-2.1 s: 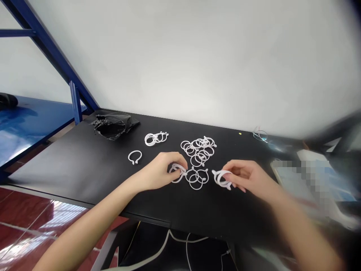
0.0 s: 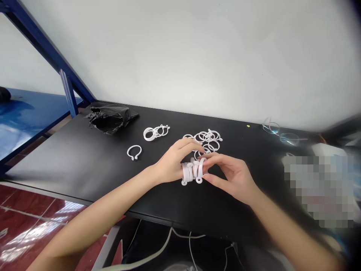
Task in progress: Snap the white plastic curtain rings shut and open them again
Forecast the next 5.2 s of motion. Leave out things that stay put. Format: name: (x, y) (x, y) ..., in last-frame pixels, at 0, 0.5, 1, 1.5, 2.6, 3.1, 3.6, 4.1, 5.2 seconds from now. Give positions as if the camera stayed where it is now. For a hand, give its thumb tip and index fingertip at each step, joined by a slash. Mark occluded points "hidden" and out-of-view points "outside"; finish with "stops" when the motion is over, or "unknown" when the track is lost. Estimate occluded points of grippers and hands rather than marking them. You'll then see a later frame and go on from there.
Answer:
bunch of white curtain rings: (192, 172) (195, 172) (196, 179) (196, 176) (201, 167) (203, 173) (200, 173) (201, 170) (201, 184)
left hand: (205, 169)/(206, 155) (206, 167)/(209, 156) (206, 166)/(216, 157) (209, 175)/(219, 162) (206, 166)/(215, 161) (205, 175)/(211, 174) (205, 180)/(206, 175) (198, 173)/(205, 171) (209, 187)/(212, 183)
right hand: (205, 178)/(204, 170) (209, 167)/(207, 163) (197, 167)/(195, 166) (195, 187)/(192, 171) (191, 186)/(196, 176) (194, 196)/(194, 188) (201, 184)/(188, 180) (192, 181)/(194, 193) (200, 195)/(193, 222)

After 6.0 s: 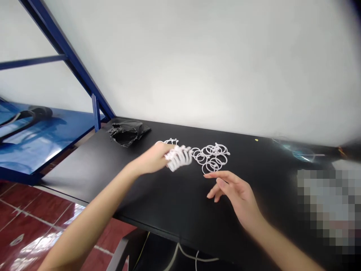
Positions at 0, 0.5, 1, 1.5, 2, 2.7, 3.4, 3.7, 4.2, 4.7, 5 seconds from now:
bunch of white curtain rings: (179, 157) (154, 148) (151, 152) stops
bunch of white curtain rings: (210, 160) (210, 160) (210, 160) (208, 160) (207, 161) (208, 158) (222, 167) (218, 183) (210, 189) (206, 190) (200, 173)
left hand: (173, 157)/(174, 162) (153, 152)/(153, 144) (159, 158)/(159, 147) (199, 157)/(200, 146) (196, 155)/(197, 152) (198, 146)/(203, 146) (208, 159)/(209, 159) (219, 182)/(216, 171) (216, 178)/(227, 170) (216, 181)/(231, 174) (215, 161)/(225, 152)
right hand: (215, 179)/(207, 177) (215, 174)/(207, 178) (232, 160)/(228, 158) (211, 168)/(216, 163) (210, 165)/(215, 162) (217, 165)/(215, 163) (235, 166)/(227, 161) (221, 178)/(218, 171) (216, 188)/(215, 174) (220, 181)/(218, 174) (224, 175)/(224, 166)

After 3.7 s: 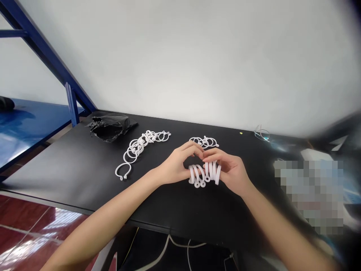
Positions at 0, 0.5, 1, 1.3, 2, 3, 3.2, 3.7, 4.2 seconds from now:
bunch of white curtain rings: (204, 174) (197, 180) (193, 182) (188, 166) (193, 170) (198, 178) (198, 173) (201, 177) (199, 172)
left hand: (206, 173)/(203, 162) (203, 169)/(214, 161) (204, 172)/(217, 165) (202, 153)/(212, 145) (210, 167)/(220, 156) (202, 179)/(213, 171) (199, 175)/(207, 168) (195, 174)/(206, 164) (200, 171)/(203, 169)
right hand: (207, 169)/(205, 163) (203, 179)/(202, 166) (206, 172)/(205, 166) (210, 166)/(211, 158) (188, 185)/(196, 172) (197, 170)/(195, 188) (191, 195)/(191, 186) (186, 191)/(195, 189) (204, 165)/(202, 178)

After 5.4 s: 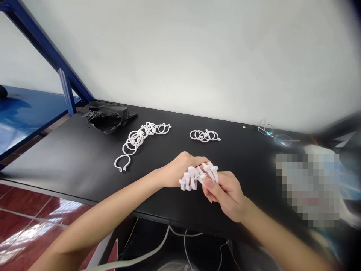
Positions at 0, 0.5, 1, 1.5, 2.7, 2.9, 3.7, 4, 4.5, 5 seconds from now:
bunch of white curtain rings: (199, 176) (200, 165) (201, 161) (205, 160) (172, 122) (158, 131) (149, 143) stops
small bunch of white curtain rings: (204, 135) (204, 135) (204, 135) (204, 135) (204, 135) (204, 135) (204, 135) (206, 136) (207, 151) (200, 163)
left hand: (209, 171)/(207, 174) (202, 168)/(210, 155) (195, 162)/(208, 158) (192, 160)/(189, 167) (215, 195)/(207, 184) (214, 193)/(206, 184) (189, 150)/(185, 150) (199, 134)/(193, 130) (197, 147)/(198, 147) (196, 165)/(199, 152)
right hand: (206, 181)/(209, 202) (187, 179)/(194, 174) (192, 171)/(190, 170) (198, 164)/(195, 175) (161, 124)/(167, 134) (154, 131)/(159, 134) (211, 133)/(214, 128) (210, 136)/(212, 132) (213, 148)/(212, 143) (206, 154)/(207, 147)

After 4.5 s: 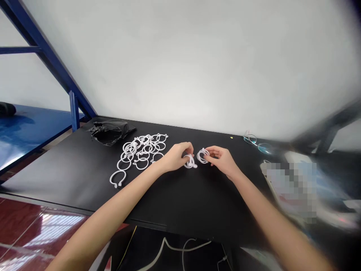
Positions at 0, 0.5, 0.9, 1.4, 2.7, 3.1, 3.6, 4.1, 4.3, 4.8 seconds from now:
small bunch of white curtain rings: (197, 158) (190, 169) (191, 164) (192, 164) (188, 169) (188, 171) (188, 172) (187, 176) (183, 174) (182, 166)
left hand: (190, 156)/(190, 156) (189, 172)/(191, 160) (188, 166)/(184, 167) (190, 167)/(190, 169) (185, 168)/(201, 155) (190, 169)/(203, 159) (195, 172)/(203, 153) (197, 175)/(207, 166) (194, 166)/(204, 163) (195, 157)/(204, 165)
right hand: (203, 156)/(203, 152) (197, 161)/(198, 156) (195, 162)/(193, 158) (195, 164)/(196, 156) (196, 170)/(193, 160) (196, 169)/(197, 166) (191, 185)/(184, 166) (188, 197)/(182, 179) (190, 198)/(185, 184) (184, 185)/(190, 164)

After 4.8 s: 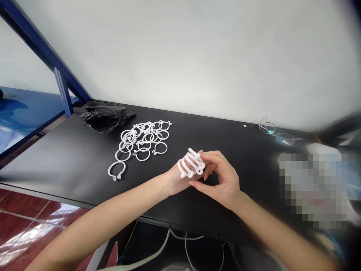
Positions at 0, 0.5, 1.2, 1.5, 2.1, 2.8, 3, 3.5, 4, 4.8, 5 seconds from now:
small bunch of white curtain rings: (191, 163) (205, 166) (202, 168) (200, 177) (200, 171) (207, 150) (187, 131) hidden hidden hidden hidden
pile of white curtain rings: (141, 141) (141, 141) (141, 141) (141, 141) (141, 141) (141, 141) (141, 141) (145, 139) (149, 141) (199, 148) (197, 148)
left hand: (205, 150)/(216, 160) (205, 171)/(214, 164) (205, 173)/(211, 170) (200, 180)/(210, 166) (202, 173)/(212, 165) (200, 172)/(200, 146) (172, 162)/(175, 149) (146, 164)/(124, 128) (152, 136)/(152, 122) (187, 129)/(189, 124) (183, 155)/(186, 140)
right hand: (192, 182)/(199, 159) (197, 181)/(202, 154) (196, 173)/(195, 179) (196, 172)/(194, 189) (196, 179)/(197, 193) (211, 145)/(209, 161) (183, 134)/(180, 140) (159, 146)/(164, 124) (152, 153)/(152, 127) (217, 145)/(213, 141) (213, 145)/(210, 140)

